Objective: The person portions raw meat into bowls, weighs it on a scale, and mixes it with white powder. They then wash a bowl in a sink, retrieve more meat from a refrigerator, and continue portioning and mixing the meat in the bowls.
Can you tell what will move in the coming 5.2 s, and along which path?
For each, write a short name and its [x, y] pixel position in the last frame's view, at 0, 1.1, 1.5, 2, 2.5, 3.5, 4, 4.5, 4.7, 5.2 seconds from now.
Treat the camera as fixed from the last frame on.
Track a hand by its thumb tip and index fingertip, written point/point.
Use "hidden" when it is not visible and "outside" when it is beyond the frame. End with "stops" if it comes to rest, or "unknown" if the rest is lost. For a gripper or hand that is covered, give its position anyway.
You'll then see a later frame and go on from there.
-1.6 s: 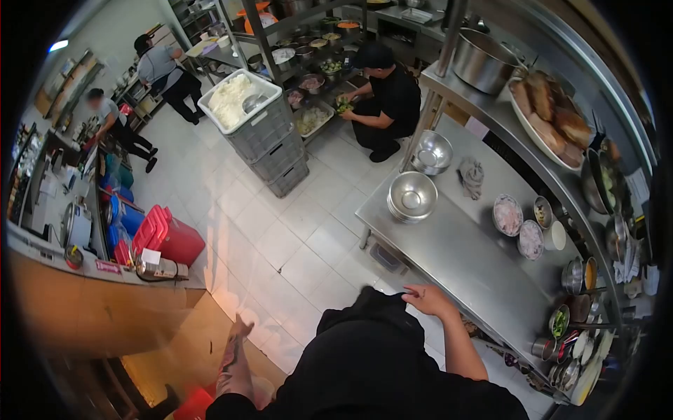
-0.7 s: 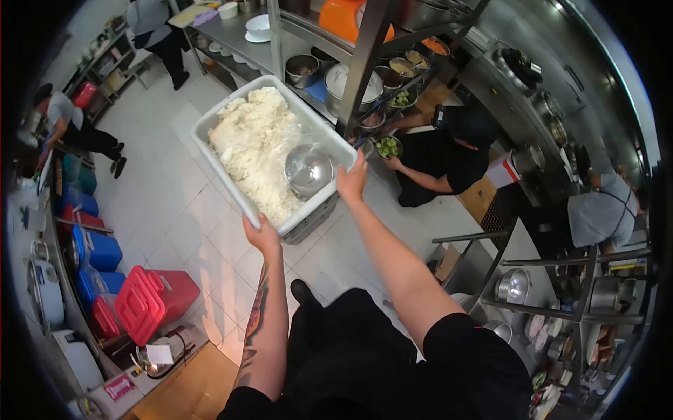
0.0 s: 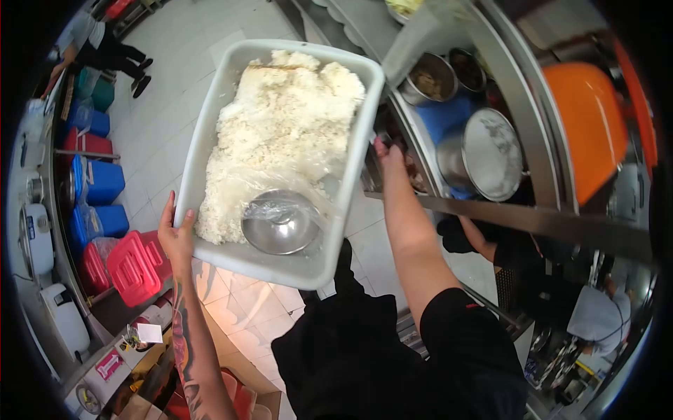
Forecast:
white plastic tub of rice: [280, 160] [287, 165] [291, 193] [314, 236] stops
straight-sided steel pot of raw meat: [387, 145] [373, 280] [373, 403] outside outside outside stops
steel mixing bowl: [493, 387] [493, 387] [493, 387] [493, 387] [493, 387] [500, 412] [511, 405] [452, 397] [401, 417] outside
left hand: [190, 208]/[173, 192] [200, 203]/[196, 188] [227, 234]/[219, 221] [305, 329]/[275, 294] [466, 409]/[470, 402] [514, 402]/[520, 400] [509, 398]/[513, 399] [439, 398]/[440, 389] outside/[394, 417] outside
right hand: [392, 134]/[387, 134] [376, 289]/[378, 285] [370, 404]/[371, 402] outside outside outside outside outside outside outside

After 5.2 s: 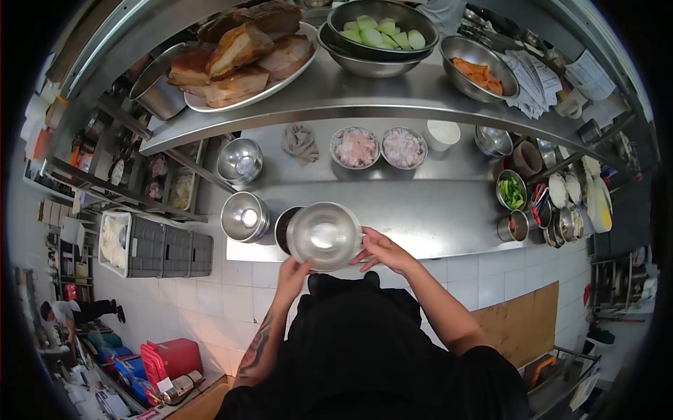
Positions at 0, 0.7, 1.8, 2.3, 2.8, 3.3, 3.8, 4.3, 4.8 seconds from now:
steel mixing bowl: [325, 236] [383, 233] [364, 236] [356, 237] stops
handful of raw meat: hidden hidden [297, 224] [300, 225] [359, 230] hidden hidden hidden hidden
handful of raw meat: hidden hidden hidden hidden hidden hidden [310, 224] [331, 219] [358, 234]
left hand: [311, 258]/[314, 253] [311, 246]/[299, 213] [298, 229]/[297, 216] [304, 229]/[300, 216] [356, 239]/[358, 225] [315, 236]/[319, 222] [307, 228]/[309, 218] [336, 227]/[332, 212] [355, 239]/[357, 226]
right hand: [361, 237]/[355, 233] [394, 249]/[400, 242] [379, 248]/[383, 238] [371, 248]/[375, 239] stops

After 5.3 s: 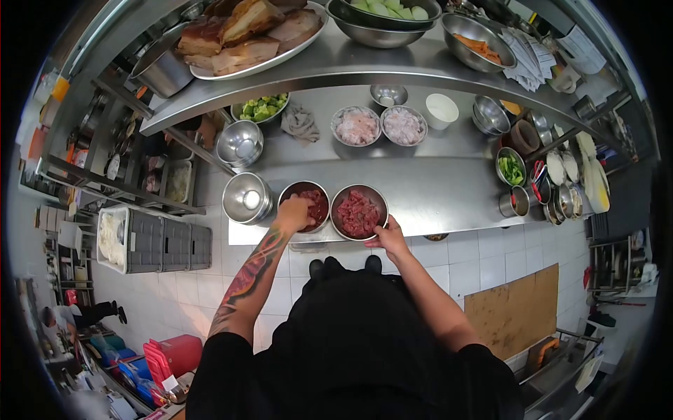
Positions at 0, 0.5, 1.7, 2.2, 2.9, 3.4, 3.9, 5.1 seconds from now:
steel mixing bowl: [359, 212] [361, 213] [292, 232] [193, 246] [154, 284] [116, 310] [96, 279] [66, 159]
left hand: [314, 212]/[317, 201] [306, 208]/[308, 201] [277, 243]/[286, 232] [175, 263]/[177, 253] [143, 290]/[140, 281] [114, 318]/[112, 313] [81, 289]/[76, 282] [56, 171]/[59, 171]
right hand: [376, 226]/[377, 213] [377, 227]/[378, 213] [300, 257]/[307, 218] [192, 260]/[193, 230] [149, 286]/[146, 267] [114, 310]/[112, 295] [95, 283]/[93, 264] [165, 154]/[168, 155]

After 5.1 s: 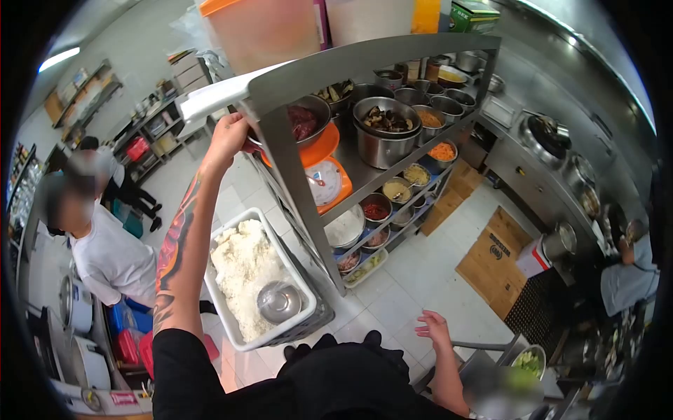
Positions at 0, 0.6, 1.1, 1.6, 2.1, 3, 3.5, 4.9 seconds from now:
left hand: [252, 116]/[258, 123] [254, 121]/[260, 132] [249, 117]/[250, 131] [303, 127]/[313, 99] [313, 114]/[315, 106] [269, 85]/[273, 87] [296, 112]/[296, 98] [290, 91]/[287, 95]
right hand: [425, 313]/[423, 309] [444, 309]/[441, 310] [438, 313]/[435, 315] [366, 135]/[361, 131] [337, 117]/[333, 111] [304, 132]/[297, 119] [308, 113]/[307, 112] [304, 122]/[297, 118]

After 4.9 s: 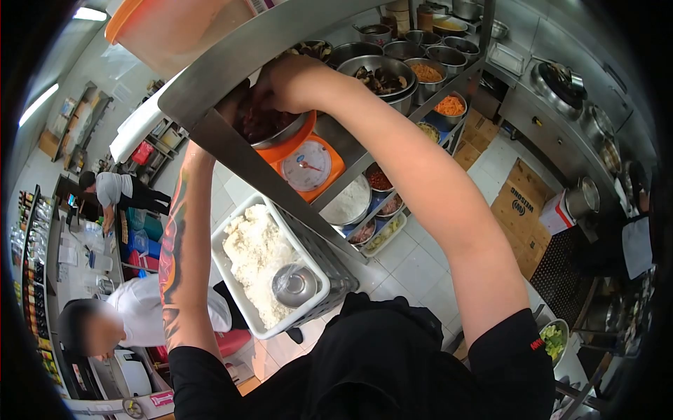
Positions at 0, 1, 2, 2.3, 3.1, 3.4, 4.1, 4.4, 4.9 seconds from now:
steel mixing bowl: [270, 113] [423, 181] [438, 399] [449, 379] [428, 245] [425, 230] [406, 207] [414, 202] [431, 208]
handful of raw meat: [246, 108] [202, 212] outside hidden hidden hidden hidden hidden hidden
left hand: [244, 77]/[245, 80] [202, 217]/[198, 209] outside outside [342, 184]/[330, 191] [354, 185]/[350, 188] [351, 175]/[356, 182] [424, 184]/[417, 178] [437, 213]/[445, 195]
right hand: [269, 105]/[262, 102] [453, 231]/[464, 240] outside/[434, 418] [446, 399]/[446, 389] [436, 267]/[438, 248] [445, 242]/[442, 222] [429, 215]/[420, 197] [434, 212]/[427, 194] [449, 222]/[448, 199]

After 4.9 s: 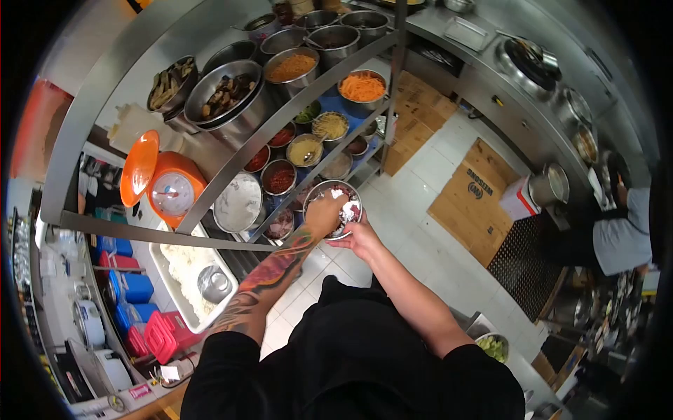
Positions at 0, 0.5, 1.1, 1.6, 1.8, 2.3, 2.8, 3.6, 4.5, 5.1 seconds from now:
steel mixing bowl: [333, 209] [342, 222] [357, 221] [368, 225] [361, 223] [365, 231] [365, 236] [352, 240] [344, 242] [352, 240]
left hand: [337, 215]/[347, 195] [341, 236]/[363, 217] [375, 235]/[373, 208] [374, 234]/[375, 204] [375, 237]/[381, 212] [364, 240]/[372, 209] [369, 248]/[382, 226] [352, 253]/[371, 227] [351, 245]/[356, 229] [356, 235]/[355, 210]
right hand: [345, 228]/[350, 200] [350, 242]/[363, 215] [365, 246]/[379, 216] [375, 247]/[386, 221] [369, 246]/[381, 219] [371, 252]/[384, 226] [370, 257]/[389, 230] [361, 263]/[379, 230] [353, 267]/[369, 233] [359, 259]/[374, 232]

